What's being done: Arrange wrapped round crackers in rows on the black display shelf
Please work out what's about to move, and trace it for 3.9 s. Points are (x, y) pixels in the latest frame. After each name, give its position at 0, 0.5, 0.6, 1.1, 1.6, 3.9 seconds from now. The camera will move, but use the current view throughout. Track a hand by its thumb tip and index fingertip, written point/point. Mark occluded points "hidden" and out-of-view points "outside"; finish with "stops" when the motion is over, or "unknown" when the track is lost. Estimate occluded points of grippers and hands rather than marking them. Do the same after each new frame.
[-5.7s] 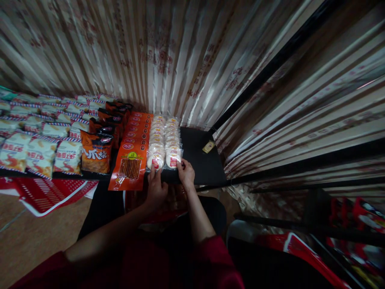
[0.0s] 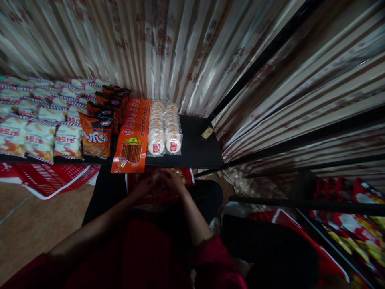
wrapped round white cracker with red label: hidden (161, 180) (162, 178) (163, 177) (167, 170) (187, 112)
left hand: (158, 180)/(158, 181) (160, 180)/(161, 182) (161, 181)/(162, 183) (161, 177)/(160, 180) (160, 175)/(162, 170) (188, 122)/(188, 118)
right hand: (163, 176)/(159, 171) (167, 176)/(168, 170) (169, 178)/(169, 173) (169, 177)/(169, 177) (173, 170)/(173, 171) unknown

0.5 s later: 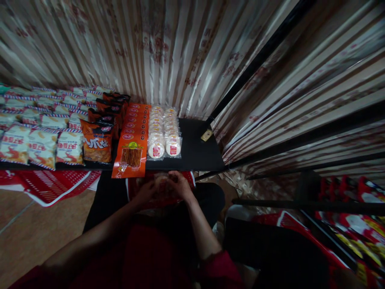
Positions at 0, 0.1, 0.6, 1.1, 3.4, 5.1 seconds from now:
wrapped round white cracker with red label: (161, 184) (162, 182) (163, 181) (166, 173) (186, 113) (183, 116)
left hand: (160, 184)/(161, 186) (161, 185)/(162, 187) (161, 181)/(160, 184) (160, 179)/(162, 174) (187, 126)/(186, 121) (183, 187)/(189, 176)
right hand: (168, 180)/(168, 174) (169, 182)/(169, 177) (169, 181)/(169, 181) (173, 173)/(173, 174) unknown

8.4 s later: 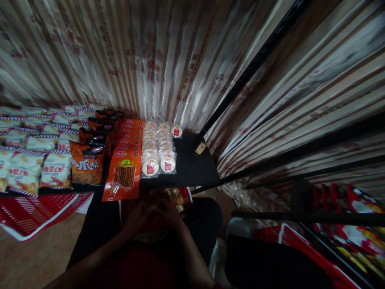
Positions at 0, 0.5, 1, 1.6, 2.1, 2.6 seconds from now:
wrapped round white cracker with red label: hidden (171, 203) (175, 196) (190, 177) (193, 165) (190, 156)
left hand: (150, 207)/(148, 211) (166, 204)/(163, 203) (169, 192)/(169, 191) (181, 177)/(182, 173) (189, 171)/(188, 160) (191, 166)/(191, 156)
right hand: (156, 210)/(154, 201) (171, 200)/(170, 199) (183, 190)/(178, 188) (196, 177)/(193, 174) (200, 166)/(197, 164) (195, 157)/(192, 156)

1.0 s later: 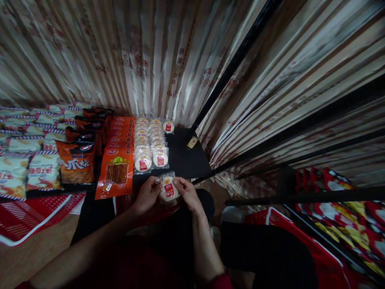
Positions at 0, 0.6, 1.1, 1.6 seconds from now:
wrapped round white cracker with red label: (168, 188) (181, 169) (185, 158) (181, 149)
left hand: (162, 184)/(161, 184) (173, 169)/(174, 166) (181, 164)/(180, 154) (183, 159)/(183, 150)
right hand: (174, 182)/(171, 180) (187, 168)/(185, 167) (191, 158)/(188, 157) (187, 150)/(184, 150)

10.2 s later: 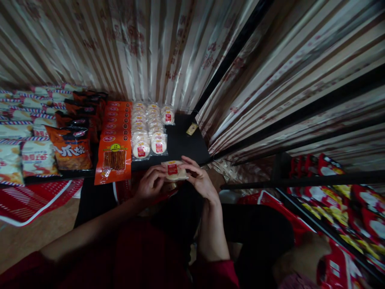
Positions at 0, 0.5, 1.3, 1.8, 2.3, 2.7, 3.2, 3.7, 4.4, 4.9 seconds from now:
wrapped round white cracker with red label: (174, 170) (175, 165) (183, 154) (182, 145) (179, 136) (176, 128) (171, 122) stops
left hand: (163, 176)/(167, 178) (162, 172)/(169, 173) (171, 162)/(179, 157) (174, 154)/(179, 149) (178, 148)/(179, 141) (178, 140)/(178, 135) (175, 135)/(174, 131) unknown
right hand: (182, 174)/(179, 168) (189, 165)/(185, 158) (187, 155)/(187, 150) (187, 144)/(187, 143) (183, 136)/(183, 135) (181, 129)/(180, 127) (177, 123)/(176, 121) (175, 122)/(175, 120) stops

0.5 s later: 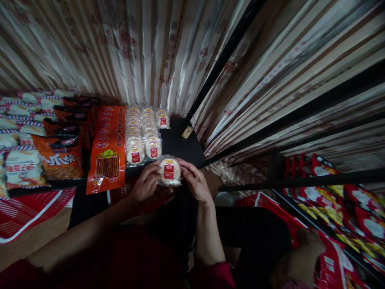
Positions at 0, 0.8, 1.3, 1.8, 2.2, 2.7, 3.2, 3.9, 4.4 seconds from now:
wrapped round white cracker with red label: (169, 171) (177, 159) (177, 149) (174, 140) (171, 132) (166, 126) stops
left hand: (156, 179)/(163, 180) (165, 167)/(173, 162) (170, 159)/(174, 153) (174, 152)/(175, 145) (173, 144)/(173, 139) (170, 138)/(169, 135) unknown
right hand: (183, 170)/(179, 163) (182, 159)/(182, 154) (182, 148)/(183, 146) (179, 140)/(178, 138) (176, 132)/(176, 130) (172, 126)/(171, 124) (170, 125)/(170, 123) stops

